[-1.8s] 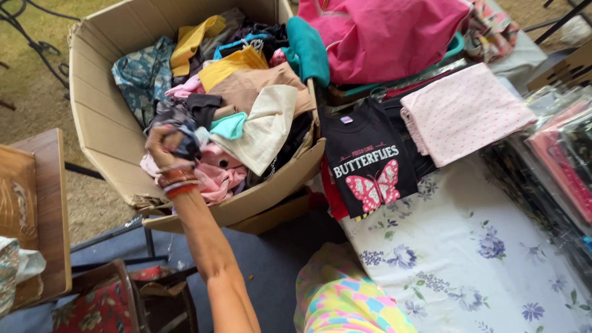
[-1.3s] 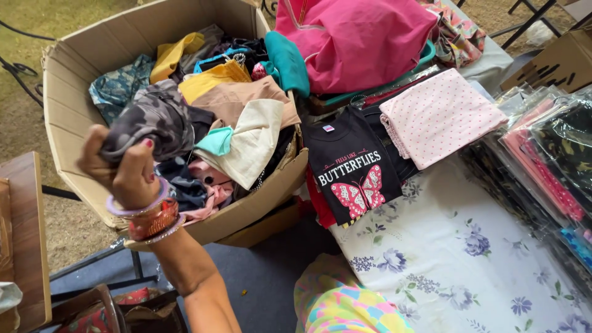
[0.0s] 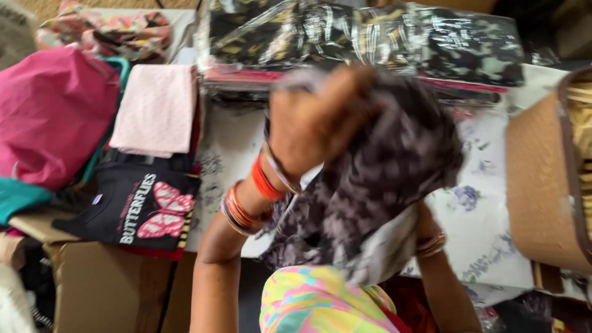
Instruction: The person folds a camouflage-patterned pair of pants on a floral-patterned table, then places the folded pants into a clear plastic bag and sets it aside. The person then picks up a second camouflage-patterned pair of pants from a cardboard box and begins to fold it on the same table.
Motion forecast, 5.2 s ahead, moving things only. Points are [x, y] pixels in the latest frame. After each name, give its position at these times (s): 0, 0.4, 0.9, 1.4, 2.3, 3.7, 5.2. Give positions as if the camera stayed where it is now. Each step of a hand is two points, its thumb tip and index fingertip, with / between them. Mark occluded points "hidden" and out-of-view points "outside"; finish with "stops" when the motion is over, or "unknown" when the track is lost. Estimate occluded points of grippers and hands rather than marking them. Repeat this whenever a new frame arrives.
grey camouflage pants: [375, 171] [449, 112] [433, 162] [419, 169] [410, 169] [385, 200] [389, 171]
left hand: [379, 104]/[376, 74] [420, 7]/outside [401, 173]/[403, 157] [421, 178]/[422, 160] [388, 196]/[376, 167] [332, 214]/[342, 210] [360, 90]/[354, 83]
right hand: [411, 168]/[419, 148] [495, 131]/[513, 106] [505, 159]/[505, 148] [504, 194]/[495, 189] [479, 159]/[478, 141] [433, 268]/[426, 252] [472, 127]/[484, 119]

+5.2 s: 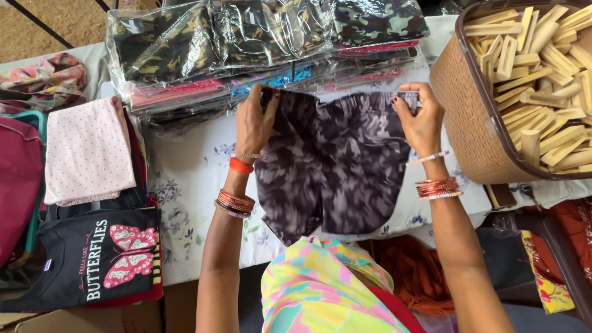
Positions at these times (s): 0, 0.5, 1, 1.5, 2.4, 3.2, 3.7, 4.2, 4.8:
grey camouflage pants: [331, 166] [327, 164] [346, 218] [346, 187] [525, 151] [510, 98] [343, 99] [300, 144] [297, 132]
left hand: [277, 96]/[269, 91] [287, 108]/[284, 81] [352, 184]/[364, 183] [369, 155]/[388, 110] outside outside outside [171, 70]/[173, 73] [164, 93]/[163, 92]
right hand: [394, 100]/[401, 90] [383, 102]/[387, 84] [376, 168]/[367, 162] [384, 143]/[382, 146] [427, 174]/[488, 167] [493, 195]/[543, 203] [405, 174]/[422, 160] [399, 186]/[399, 176] [422, 155]/[425, 143]

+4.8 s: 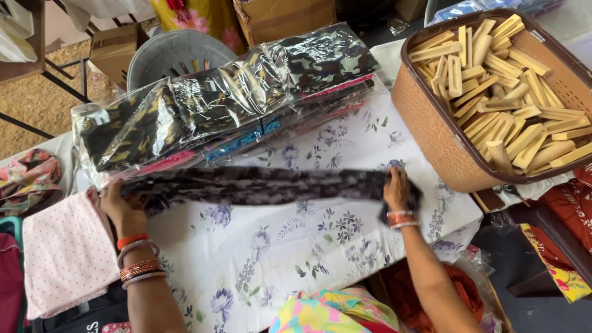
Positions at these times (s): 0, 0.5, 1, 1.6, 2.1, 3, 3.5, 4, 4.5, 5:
grey camouflage pants: [264, 187] [281, 194] [283, 227] [280, 223] [266, 217] [270, 223] [278, 213] [265, 230] [267, 220] [270, 220]
left hand: [120, 182]/[120, 181] [176, 252]/[168, 252] [164, 311]/[151, 308] [174, 287]/[173, 282] [136, 232]/[135, 231] [180, 273]/[160, 269] [176, 237]/[176, 233] [183, 299]/[159, 317] [185, 305]/[157, 318] [201, 305]/[185, 295]
right hand: [390, 180]/[390, 168] [402, 175]/[386, 154] [425, 199]/[417, 194] [333, 184]/[330, 168] [344, 142]/[344, 139] [403, 179]/[411, 169] [408, 176]/[416, 181] [416, 188]/[420, 188] [418, 173]/[424, 169] [432, 190]/[439, 177]

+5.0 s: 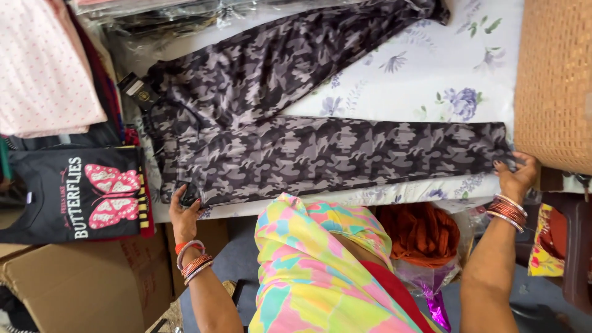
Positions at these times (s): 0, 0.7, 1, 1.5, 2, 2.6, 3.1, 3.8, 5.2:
grey camouflage pants: [291, 134] [287, 132] [289, 129] [298, 137] [295, 126] [292, 137] [263, 133] [290, 118] [286, 131]
left hand: [199, 201]/[184, 185] [248, 158]/[230, 140] [299, 159]/[292, 135] [266, 144]/[252, 129] [219, 157]/[196, 144] [171, 159]/[148, 153] [252, 160]/[233, 142] [211, 165]/[189, 153] [162, 83]/[155, 59]
right hand: [494, 162]/[515, 150] [392, 149]/[408, 130] [392, 152]/[403, 132] [472, 135]/[506, 123] [448, 129]/[480, 119] [441, 141]/[471, 131] [338, 151]/[354, 129] [473, 125]/[500, 112] [427, 21]/[431, 8]

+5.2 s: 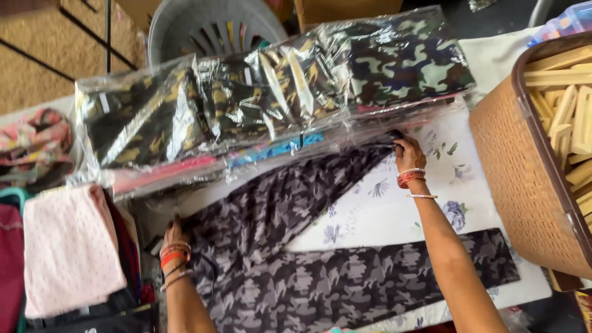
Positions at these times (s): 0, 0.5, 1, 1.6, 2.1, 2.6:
grey camouflage pants: [296, 257] [310, 262] [320, 261] [323, 255] stops
left hand: [182, 230]/[176, 211] [165, 255]/[157, 256] [188, 324]/[186, 323] [186, 329]/[188, 327] [199, 315]/[195, 315] [207, 318]/[196, 313]
right hand: [396, 147]/[396, 138] [429, 139]/[424, 134] [489, 229]/[480, 229] [491, 248]/[484, 242] [470, 212]/[478, 204] [488, 213]/[506, 206]

